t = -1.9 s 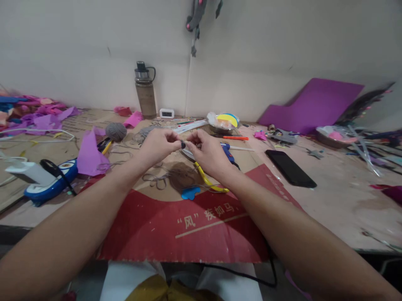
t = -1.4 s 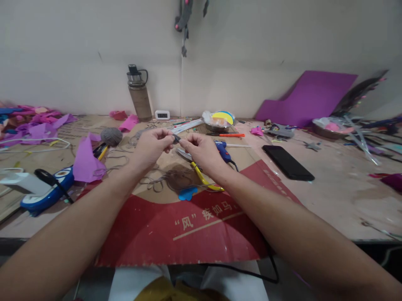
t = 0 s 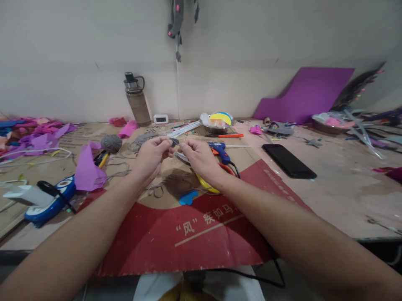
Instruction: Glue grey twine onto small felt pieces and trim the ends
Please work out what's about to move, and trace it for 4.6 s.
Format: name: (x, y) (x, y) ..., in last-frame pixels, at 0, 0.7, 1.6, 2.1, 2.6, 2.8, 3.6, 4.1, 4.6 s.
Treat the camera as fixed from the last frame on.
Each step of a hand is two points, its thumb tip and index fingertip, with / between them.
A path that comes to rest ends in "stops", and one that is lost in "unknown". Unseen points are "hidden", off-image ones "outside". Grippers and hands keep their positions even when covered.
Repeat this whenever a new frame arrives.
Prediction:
small grey felt piece: (174, 142) (165, 138) (162, 140) stops
blue hot glue gun: (219, 150) (219, 150) (214, 131) (190, 137) (189, 139) stops
grey twine strand: (171, 164) (170, 155) (161, 176) (155, 181) stops
left hand: (174, 141)/(172, 142) (164, 137)/(163, 139) (161, 139)/(162, 140) stops
right hand: (182, 144)/(182, 154) (175, 160)/(172, 165) (212, 143)/(211, 142) (192, 152)/(189, 145) (190, 153)/(188, 143) stops

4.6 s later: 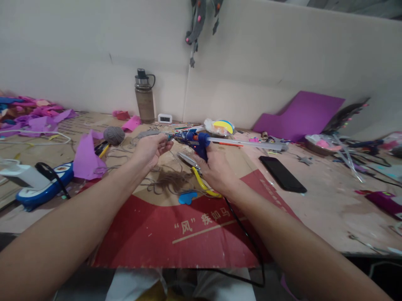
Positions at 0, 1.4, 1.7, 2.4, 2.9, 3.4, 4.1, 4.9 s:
small grey felt piece: (168, 137) (168, 136) (172, 136) (178, 138) (180, 138) (181, 138) (177, 138) (180, 139)
blue hot glue gun: (198, 140) (205, 137) (217, 138) (223, 155) stops
grey twine strand: (157, 177) (157, 177) (164, 177) (180, 162) (187, 170) stops
left hand: (167, 137)/(166, 136) (165, 135)/(163, 135) (171, 134)/(170, 136) (174, 140)/(175, 138) (179, 138)/(177, 137) (182, 139)/(182, 137) (177, 139)/(176, 139) (178, 140)/(179, 139)
right hand: (195, 154)/(192, 142) (197, 151)/(196, 145) (211, 148)/(212, 148) (178, 147)/(188, 139) (184, 142)/(185, 145) (187, 137)/(187, 140) (182, 142)/(183, 146) (184, 139)/(187, 144)

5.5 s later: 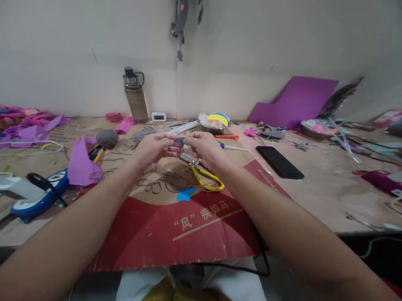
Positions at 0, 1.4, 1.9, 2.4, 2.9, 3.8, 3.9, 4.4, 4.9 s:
small grey felt piece: (180, 142) (186, 145) (183, 150) (183, 148) (181, 144) stops
grey twine strand: (170, 172) (172, 147) (170, 172) stops
left hand: (178, 141)/(179, 139) (167, 146)/(172, 142) (183, 149)/(182, 150) (181, 148)/(180, 151) (180, 144)/(181, 143) (180, 137)/(179, 142) (179, 136)/(179, 142) (180, 136)/(180, 142) (181, 141)/(178, 141)
right hand: (183, 142)/(188, 143) (190, 145)/(197, 144) (183, 148)/(192, 151) (185, 148)/(190, 150) (184, 142)/(190, 144) (182, 141)/(186, 143) stops

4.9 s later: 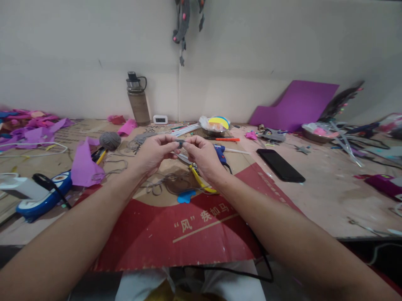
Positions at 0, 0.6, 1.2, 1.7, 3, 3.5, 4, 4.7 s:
grey twine strand: (172, 174) (176, 174) (182, 169) (186, 158) stops
right hand: (183, 144)/(186, 146) (183, 143)/(187, 146) (183, 143)/(188, 147) (189, 143)/(187, 138) (184, 143)/(180, 143) (184, 143)/(179, 142) (184, 143)/(179, 143) (217, 155)/(221, 159)

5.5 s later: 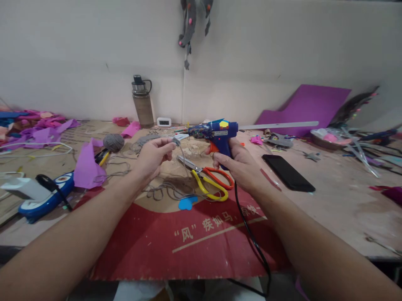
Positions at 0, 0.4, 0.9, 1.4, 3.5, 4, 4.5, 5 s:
small grey felt piece: (176, 142) (176, 142) (176, 142) (177, 142) (176, 142) (177, 142) (180, 144) (187, 148)
blue hot glue gun: (216, 147) (212, 140) (211, 142) (211, 142) (218, 138) (226, 144) (218, 155) (228, 159)
grey twine strand: (185, 163) (184, 163) (185, 164) (184, 163) (183, 162) (184, 161) (186, 162) (186, 172)
left hand: (179, 145)/(174, 145) (179, 145)/(174, 143) (179, 146)/(176, 145) (178, 145)/(176, 144) (177, 146)/(175, 142) (177, 144)/(175, 145) (180, 145)/(177, 147) (188, 152)/(185, 159)

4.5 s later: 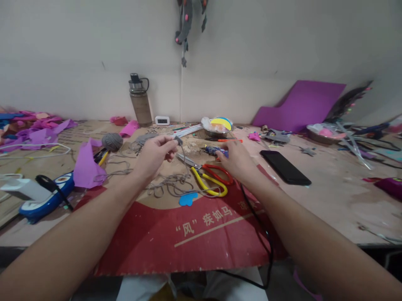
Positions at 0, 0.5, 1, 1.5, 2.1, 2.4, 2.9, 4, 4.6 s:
small grey felt piece: (178, 141) (185, 146) (187, 148) (187, 150) (188, 153) (191, 158) (193, 160) (192, 163) (190, 158)
blue hot glue gun: (217, 152) (226, 155) stops
grey twine strand: (185, 160) (186, 169) (188, 169) (187, 170) (185, 172) (186, 177) (185, 178) (182, 182) (178, 180)
left hand: (179, 143)/(176, 145) (187, 149)/(184, 156) (188, 153)/(187, 157) (190, 153)/(185, 159) (191, 156)/(185, 161) (188, 163)/(186, 166) (193, 163)/(186, 166) (191, 168)/(189, 166) (192, 158)/(189, 160)
right hand: (215, 152)/(218, 151) (187, 148)/(187, 146) (188, 149)/(191, 149) (190, 153)/(191, 147) (191, 149)/(193, 149) (188, 151)/(193, 156) (195, 145)/(194, 154) (194, 154)/(197, 165) (192, 157)/(194, 158)

